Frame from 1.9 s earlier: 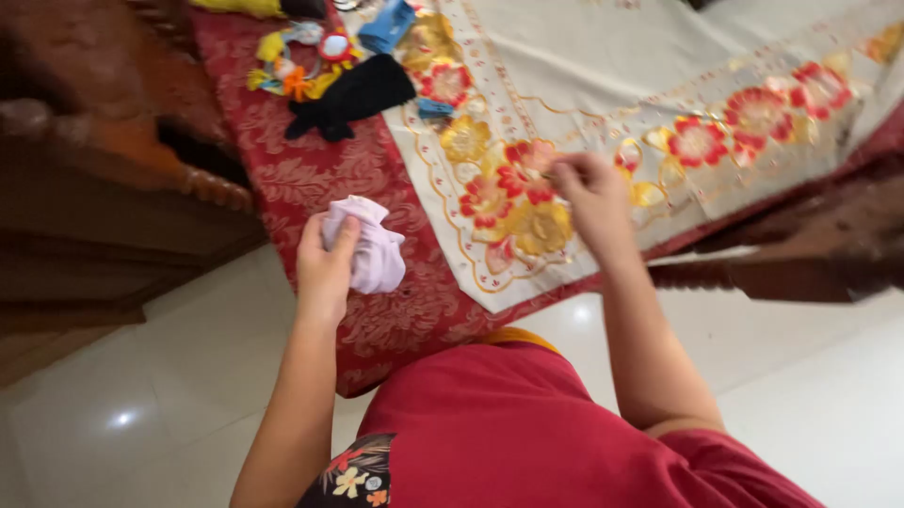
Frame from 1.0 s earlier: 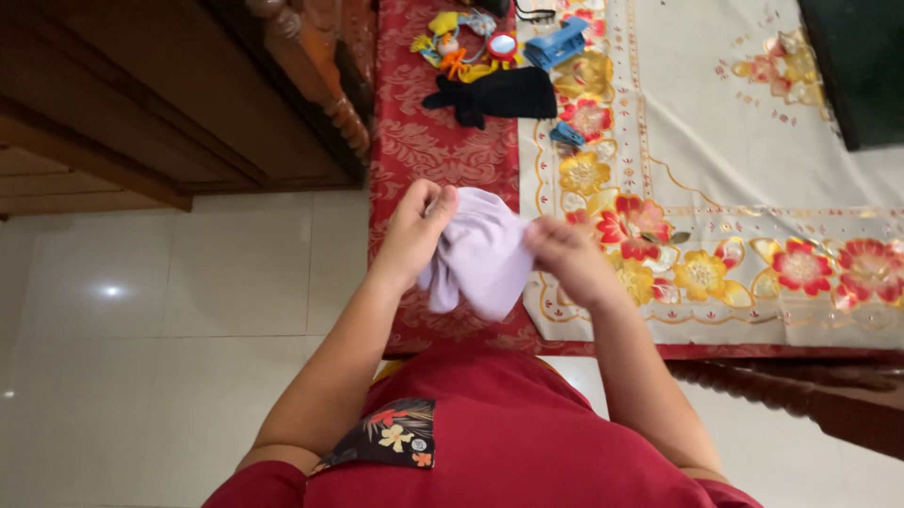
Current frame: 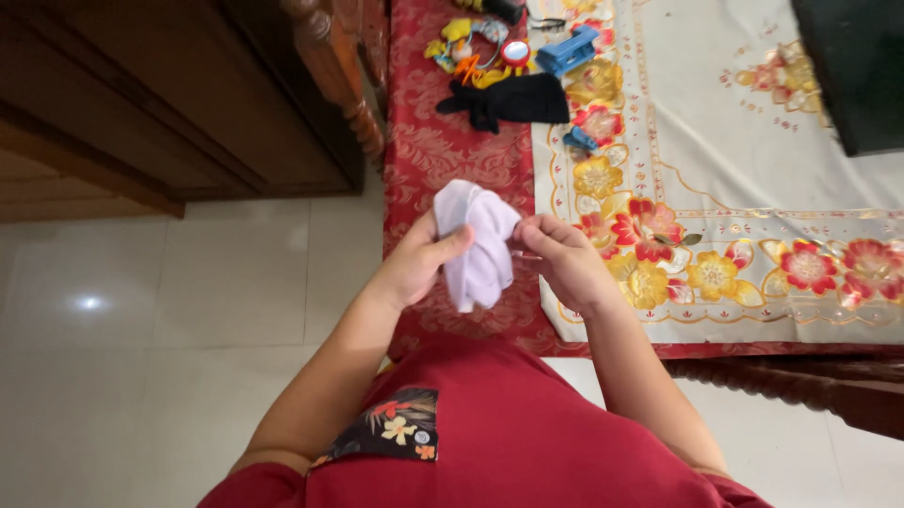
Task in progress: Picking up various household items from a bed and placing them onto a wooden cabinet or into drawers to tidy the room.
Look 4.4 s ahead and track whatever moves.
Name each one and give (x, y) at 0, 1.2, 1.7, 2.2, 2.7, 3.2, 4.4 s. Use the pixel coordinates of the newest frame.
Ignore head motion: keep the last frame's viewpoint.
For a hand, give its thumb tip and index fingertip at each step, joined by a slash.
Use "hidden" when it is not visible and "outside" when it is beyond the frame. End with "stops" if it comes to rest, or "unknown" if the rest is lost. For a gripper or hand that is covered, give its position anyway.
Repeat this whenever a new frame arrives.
lilac cloth: (476, 243) (511, 238) (544, 228) (496, 260) (433, 244) (336, 266) outside
left hand: (470, 229)/(487, 210) (483, 208)/(497, 199) (533, 210)/(525, 190) (496, 231)/(500, 229) (395, 218)/(429, 202) (312, 297)/(300, 237) outside/(38, 228)
right hand: (528, 231)/(512, 224) (554, 211)/(530, 205) (576, 221)/(558, 204) (521, 246)/(508, 245) (461, 277)/(458, 237) (359, 270)/(352, 239) outside

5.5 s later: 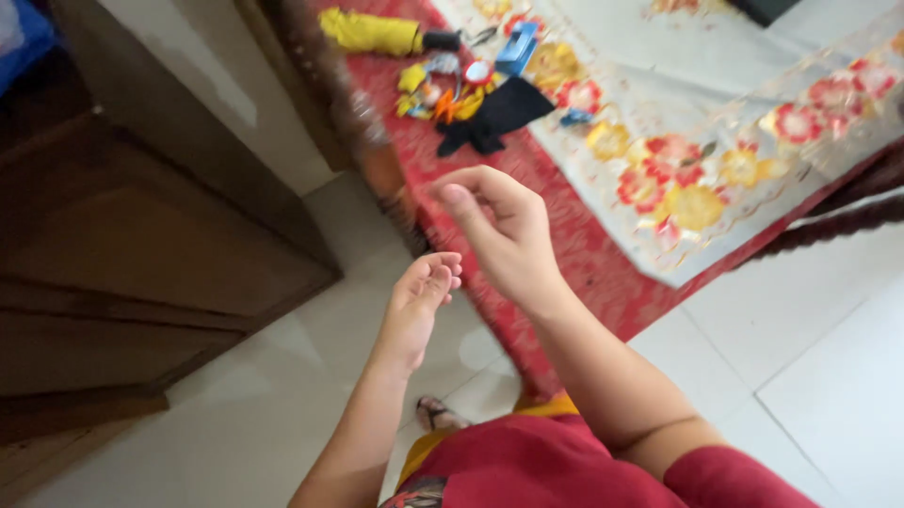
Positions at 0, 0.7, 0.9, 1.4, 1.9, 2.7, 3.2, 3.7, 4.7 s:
small blue stapler: (575, 117) (575, 117) (575, 117) (501, 150) (493, 181) (402, 406) (326, 440) hidden hidden
left hand: (445, 268)/(459, 260) (456, 226)/(438, 210) (455, 231)/(437, 215) (455, 244)/(437, 230) (465, 243)/(441, 229) (408, 399)/(395, 386) (344, 459)/(316, 438) (288, 408)/(267, 398) (331, 379)/(324, 367)
right hand: (449, 191)/(439, 189) (538, 128)/(539, 123) (524, 122)/(521, 107) (496, 169)/(495, 152) (486, 189)/(493, 188) (418, 387)/(403, 368) (356, 403)/(341, 381) (237, 183)/(269, 183) (174, 90)/(183, 62)

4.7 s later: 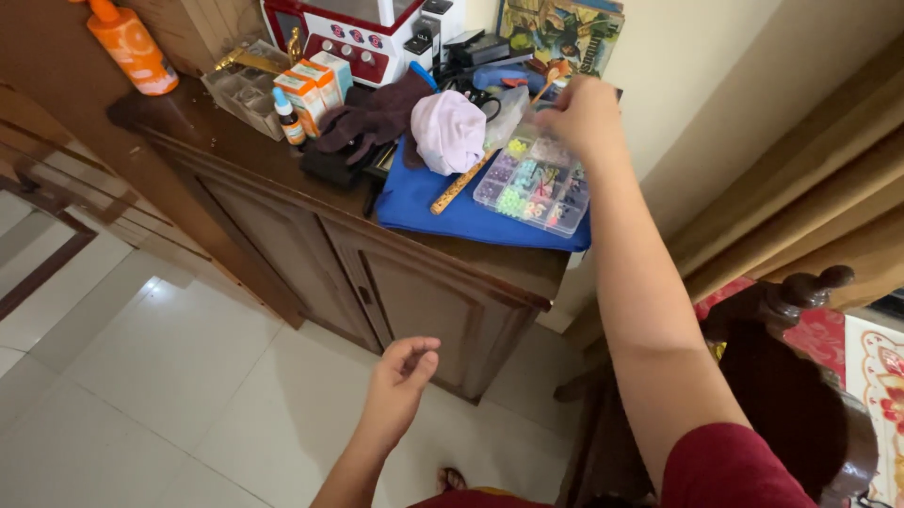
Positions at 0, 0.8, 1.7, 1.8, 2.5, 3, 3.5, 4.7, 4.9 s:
black glove: (682, 278) (682, 278) (682, 278) (682, 278) (605, 267) (608, 333) (574, 374) (495, 387) (478, 359)
left hand: (434, 356)/(435, 344) (456, 354)/(462, 344) (528, 350)/(523, 320) (518, 338)/(510, 309) (521, 345)/(510, 319) (582, 367)/(568, 308) (568, 378)/(567, 352) (478, 389)/(468, 346) (469, 361)/(459, 323)
right hand: (541, 120)/(562, 111) (508, 250)/(513, 243) (622, 320)/(621, 324) (618, 313)/(620, 315) (633, 289)/(645, 280) (619, 343)/(627, 334) (588, 385)/(597, 352) (507, 376)/(519, 346) (470, 378)/(499, 321)

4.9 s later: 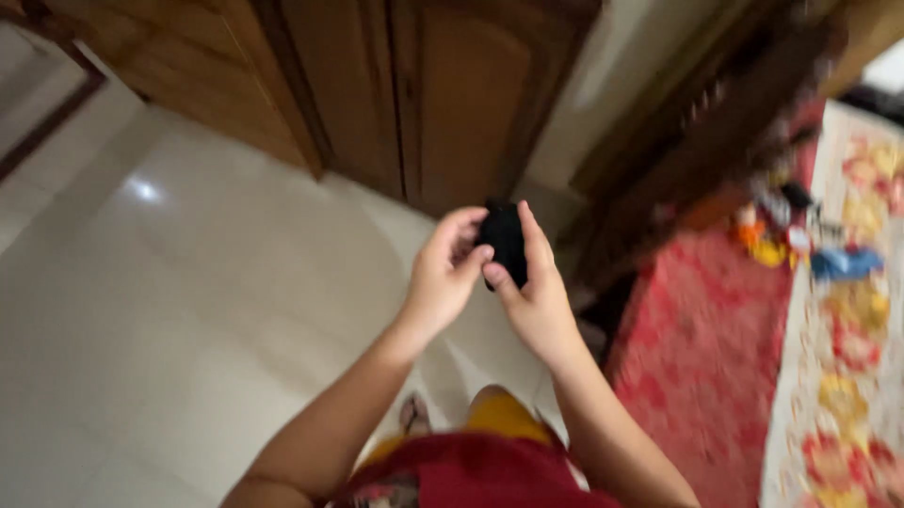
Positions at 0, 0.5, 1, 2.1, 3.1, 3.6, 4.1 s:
black glove: (503, 244) (521, 65) outside hidden hidden hidden hidden
blue hole punch: (846, 262) (846, 262) (846, 262) (846, 262) (846, 262) (805, 110) (754, 138)
left hand: (488, 252)/(479, 216) (457, 204)/(463, 190) (452, 201)/(461, 198) (511, 243)/(524, 242) (567, 264)/(569, 236) (569, 261)/(570, 235) (609, 231)/(602, 216)
right hand: (492, 265)/(525, 208) (526, 89)/(542, 52) outside (591, 192)/(586, 187) (736, 191)/(724, 189) (721, 157)/(718, 162) (672, 224)/(674, 228)

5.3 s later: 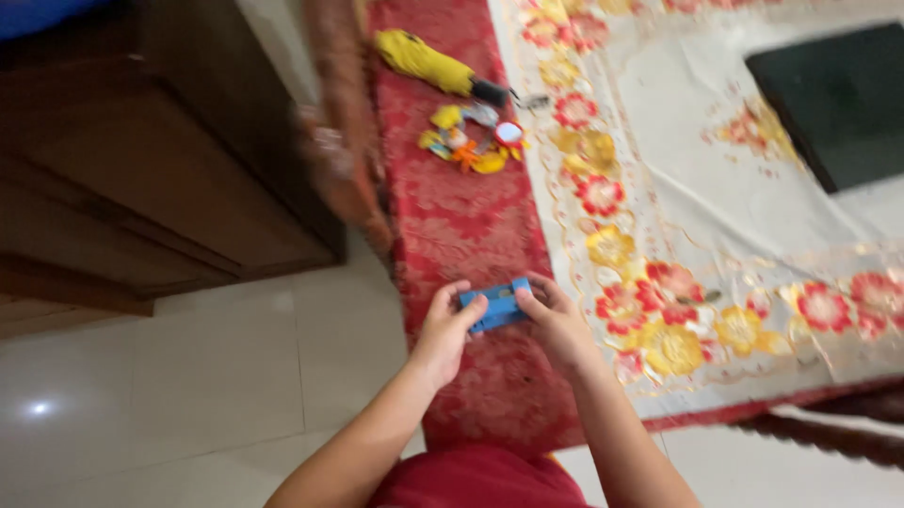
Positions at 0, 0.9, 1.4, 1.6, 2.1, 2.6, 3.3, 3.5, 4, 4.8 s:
blue hole punch: (496, 305) (542, 298) (522, 317) stops
left hand: (482, 301)/(470, 286) (535, 327)/(522, 290) (700, 367)/(700, 317) outside outside outside outside outside outside outside
right hand: (525, 291)/(523, 276) (557, 318)/(566, 301) (845, 453)/(835, 416) outside outside outside outside outside outside outside

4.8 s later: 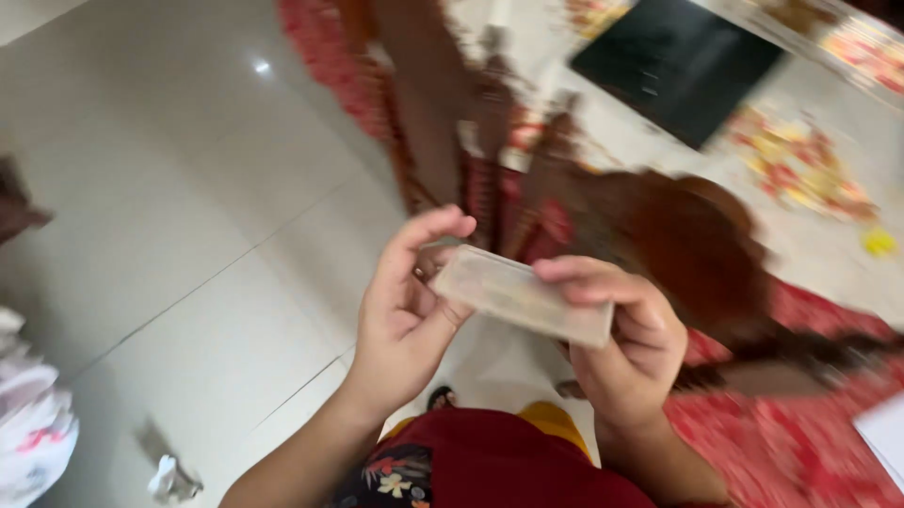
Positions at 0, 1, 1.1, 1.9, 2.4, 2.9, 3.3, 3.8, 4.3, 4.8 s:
translucent plastic hole punch cover: (523, 295) (317, 112) (317, 108) (362, 59) (419, 84) (441, 72) (448, 70) (459, 69) (469, 69) (458, 52)
left hand: (473, 297)/(445, 216) (289, 104)/(308, 112) (288, 101)/(310, 117) (349, 59)/(356, 60) (407, 80)/(413, 81) (435, 78)/(452, 79) (440, 83)/(461, 77) (449, 86)/(460, 86) (443, 79)/(455, 74) (440, 65)/(452, 49)
right hand: (573, 318)/(573, 297) (339, 121)/(326, 102) (328, 108)/(325, 95) (425, 58)/(437, 57) (470, 85)/(468, 74) (463, 89)/(462, 71) (465, 89)/(467, 73) (452, 83)/(464, 56) (463, 96)/(469, 90) (459, 73)/(476, 61)

